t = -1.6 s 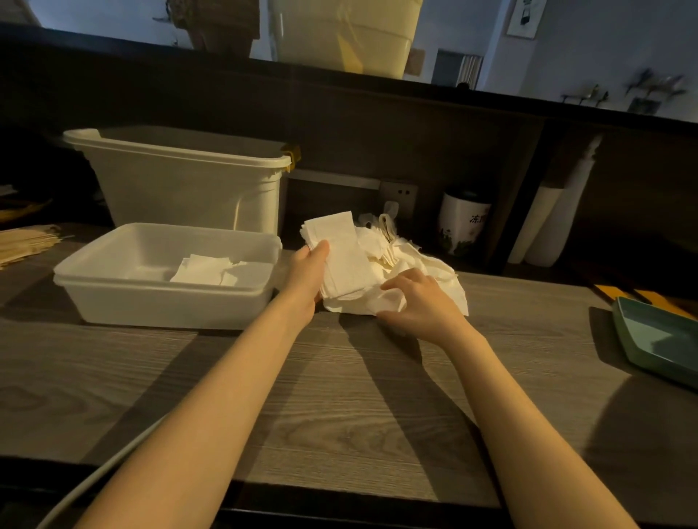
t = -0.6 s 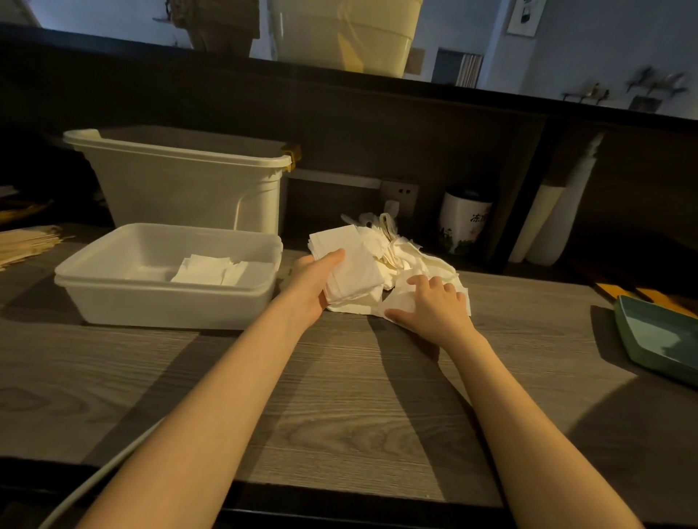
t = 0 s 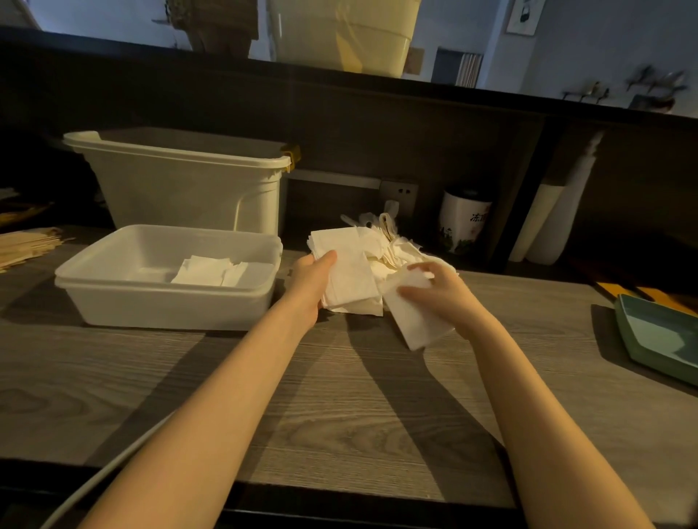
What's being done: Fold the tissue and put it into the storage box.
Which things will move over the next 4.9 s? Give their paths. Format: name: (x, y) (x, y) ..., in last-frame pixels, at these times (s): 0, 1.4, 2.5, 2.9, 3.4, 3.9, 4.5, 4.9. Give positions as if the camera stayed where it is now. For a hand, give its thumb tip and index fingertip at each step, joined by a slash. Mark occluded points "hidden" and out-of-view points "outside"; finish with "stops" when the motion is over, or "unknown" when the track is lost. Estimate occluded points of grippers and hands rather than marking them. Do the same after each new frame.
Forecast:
stack of folded white tissues: (345, 267) (355, 272) (357, 279) (378, 280) (368, 273) (351, 268) (341, 267) (359, 283)
white tissue sheet: (416, 310) (356, 269) hidden hidden hidden hidden hidden hidden
white tissue sheet: hidden (412, 279) (395, 266) (385, 275) (369, 270) (351, 264) hidden hidden
white tissue sheet: hidden hidden hidden hidden (416, 291) (422, 289) (414, 266) (381, 274)
left hand: (334, 250)/(330, 251) (354, 256)/(345, 250) (348, 261)/(347, 261) (370, 243)/(378, 253) (364, 260)/(358, 250) (345, 254)/(338, 245) (336, 253)/(330, 246) (359, 254)/(360, 257)
right hand: (399, 282)/(409, 262) (408, 282)/(416, 260) (409, 244)/(405, 242) (401, 254)/(396, 253) (409, 250)/(407, 247) (417, 294)/(430, 286) (427, 248)/(422, 249) (394, 252)/(384, 254)

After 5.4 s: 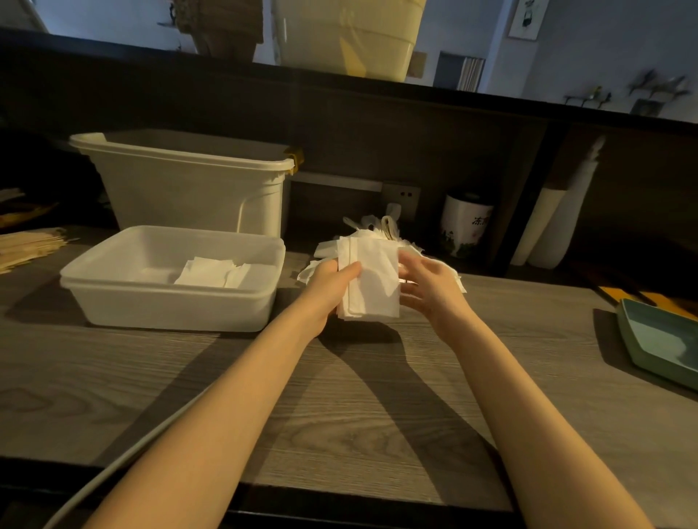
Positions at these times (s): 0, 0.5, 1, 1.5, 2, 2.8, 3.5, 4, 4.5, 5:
stack of folded white tissues: (365, 278) (360, 269) (363, 273) (351, 271) (347, 261) (330, 248) (327, 250) (325, 250) (330, 252) (341, 247)
white tissue sheet: (377, 277) (365, 267) (366, 271) (353, 269) (348, 258) (331, 246) hidden hidden hidden hidden
white tissue sheet: hidden hidden hidden hidden hidden hidden (386, 277) (380, 286) (386, 274) (393, 258)
left hand: (359, 260)/(357, 257) (340, 249)/(341, 252) (347, 250)/(346, 257) (335, 255)/(331, 257) (349, 263)/(343, 266) (332, 249)/(316, 238) (329, 251)/(316, 241) (326, 251)/(311, 240) (330, 252)/(314, 239) (344, 253)/(334, 243)
right hand: (396, 250)/(391, 257) (388, 261)/(399, 250) (381, 270)/(387, 260) (365, 282)/(365, 256) (350, 292)/(348, 267) (366, 301)/(381, 281) (387, 281)/(396, 267) (385, 286)/(384, 279) (423, 253)/(420, 250) (439, 228)/(441, 219)

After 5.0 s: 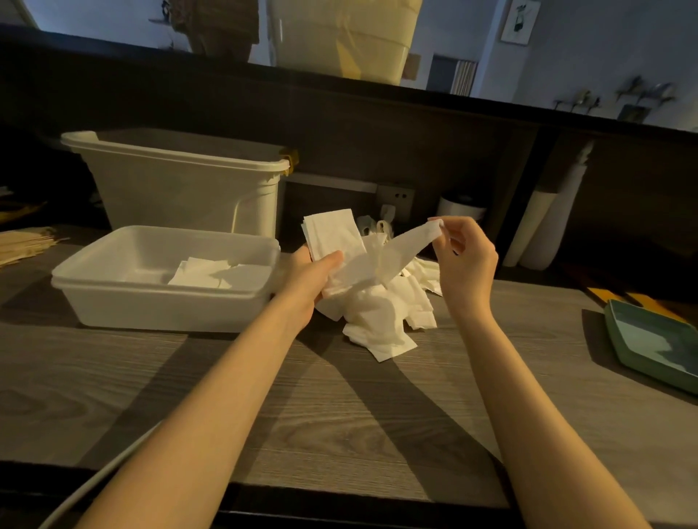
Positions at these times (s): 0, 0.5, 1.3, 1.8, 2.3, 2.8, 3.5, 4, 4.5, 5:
stack of folded white tissues: (336, 247) (339, 250) (326, 248) (326, 251) (325, 253) (324, 255) (368, 289) (356, 260) (336, 250) (336, 253)
white tissue sheet: (388, 257) (415, 242) (366, 298) (380, 330) (381, 331) (375, 290) (377, 267) (359, 256) (337, 248) (337, 251)
left hand: (339, 253)/(329, 243) (338, 246)/(322, 242) (327, 248)/(312, 238) (325, 252)/(313, 243) (322, 251)/(310, 242) (324, 254)/(313, 246) (360, 256)/(376, 255) (361, 266)/(351, 247) (341, 253)/(328, 237) (339, 257)/(328, 240)
right hand: (434, 229)/(435, 220) (441, 163)/(446, 157) (388, 253)/(387, 249) (388, 281)/(384, 281) (368, 289)/(369, 287) (398, 249)/(395, 252) (376, 222)/(375, 226) (388, 220)/(388, 217) (376, 281)/(390, 279) (372, 287)/(382, 288)

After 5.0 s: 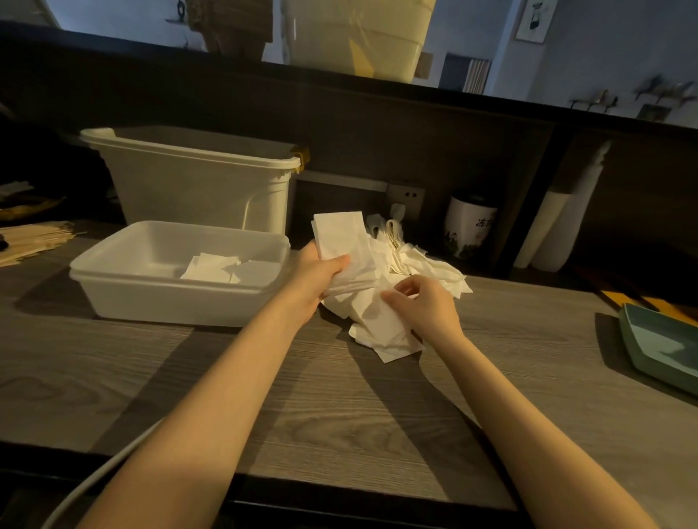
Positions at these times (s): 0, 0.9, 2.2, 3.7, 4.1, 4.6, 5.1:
stack of folded white tissues: (346, 252) (366, 264) (379, 275) (394, 292) (401, 293) (395, 281) (361, 255)
white tissue sheet: (380, 313) (401, 261) (417, 275) (408, 293) (412, 293) (397, 280) (362, 253)
left hand: (348, 257)/(338, 239) (369, 262)/(363, 248) (375, 260)/(382, 253) (392, 255)/(397, 269) (405, 276)/(400, 265) (392, 268)/(389, 254) (356, 241)/(348, 232)
right hand: (381, 287)/(391, 288) (428, 244)/(424, 231) (423, 247)/(418, 245) (421, 251)/(424, 246) (427, 252)/(430, 255) (412, 255)/(421, 251) (414, 262)/(408, 263)

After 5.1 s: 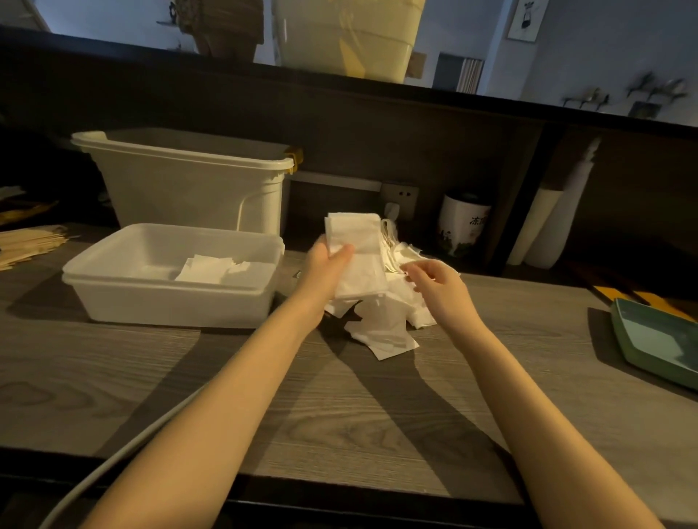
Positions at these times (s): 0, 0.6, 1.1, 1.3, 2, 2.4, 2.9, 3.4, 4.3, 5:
stack of folded white tissues: (356, 255) (338, 259) (338, 260) (345, 263) (379, 297) (376, 290) (383, 303) (370, 265) (371, 265) (336, 251)
white tissue sheet: (385, 312) (382, 315) (390, 301) (412, 277) (425, 280) (461, 270) (395, 292) (377, 257) (377, 258) (336, 247)
white tissue sheet: hidden hidden hidden hidden hidden hidden hidden (384, 327) (384, 327) (385, 310)
left hand: (350, 241)/(343, 232) (331, 245)/(323, 239) (330, 246)/(320, 240) (336, 248)/(330, 242) (386, 271)/(380, 272) (371, 260)/(363, 262) (402, 290)/(399, 282) (373, 258)/(349, 236) (384, 293)/(370, 254) (354, 271)/(334, 251)
right hand: (408, 260)/(402, 262) (378, 333)/(372, 293) (401, 273)/(399, 271) (414, 251)/(416, 249) (425, 241)/(422, 227) (432, 233)/(423, 226) (399, 263)/(410, 237) (381, 267)/(405, 255) (385, 280)/(415, 245) (393, 297)/(400, 276)

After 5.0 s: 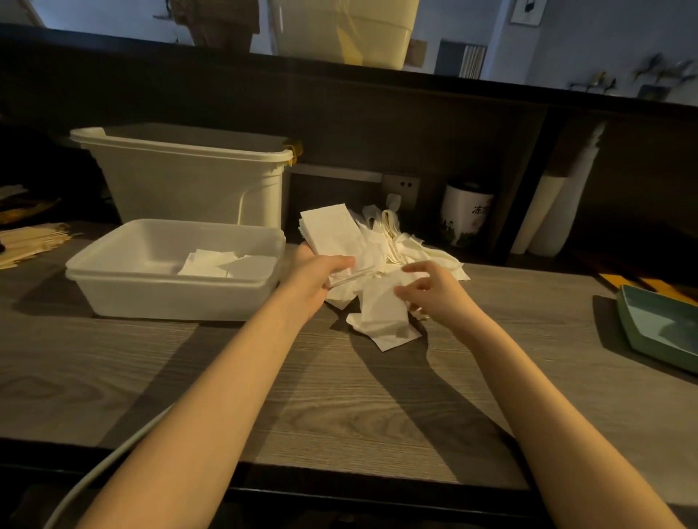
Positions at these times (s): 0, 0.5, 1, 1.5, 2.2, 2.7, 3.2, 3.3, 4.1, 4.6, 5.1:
stack of folded white tissues: (337, 242) (335, 243) (356, 249) (350, 253) (357, 254) (360, 259) (350, 252) (348, 252) (348, 253) (378, 267) (409, 281)
white tissue sheet: (386, 300) (396, 289) (419, 253) (419, 293) (409, 327) (410, 326) (415, 293) (413, 293) (413, 279) (422, 271) (416, 279)
left hand: (355, 261)/(335, 242) (353, 263)/(326, 238) (374, 269)/(350, 237) (369, 274)/(340, 242) (372, 276)/(346, 242) (372, 281)/(348, 247) (365, 270)/(335, 241) (365, 269)/(335, 242) (365, 274)/(338, 244) (394, 283)/(385, 257) (416, 316)/(417, 271)
right hand: (394, 286)/(401, 266) (405, 260)/(407, 262) (433, 226)/(425, 232) (422, 251)/(439, 239) (413, 315)/(414, 307) (413, 319)/(420, 320) (434, 243)/(440, 234) (431, 235)/(432, 225) (425, 239)/(425, 241) (425, 223)/(420, 226) (425, 235)/(426, 231)

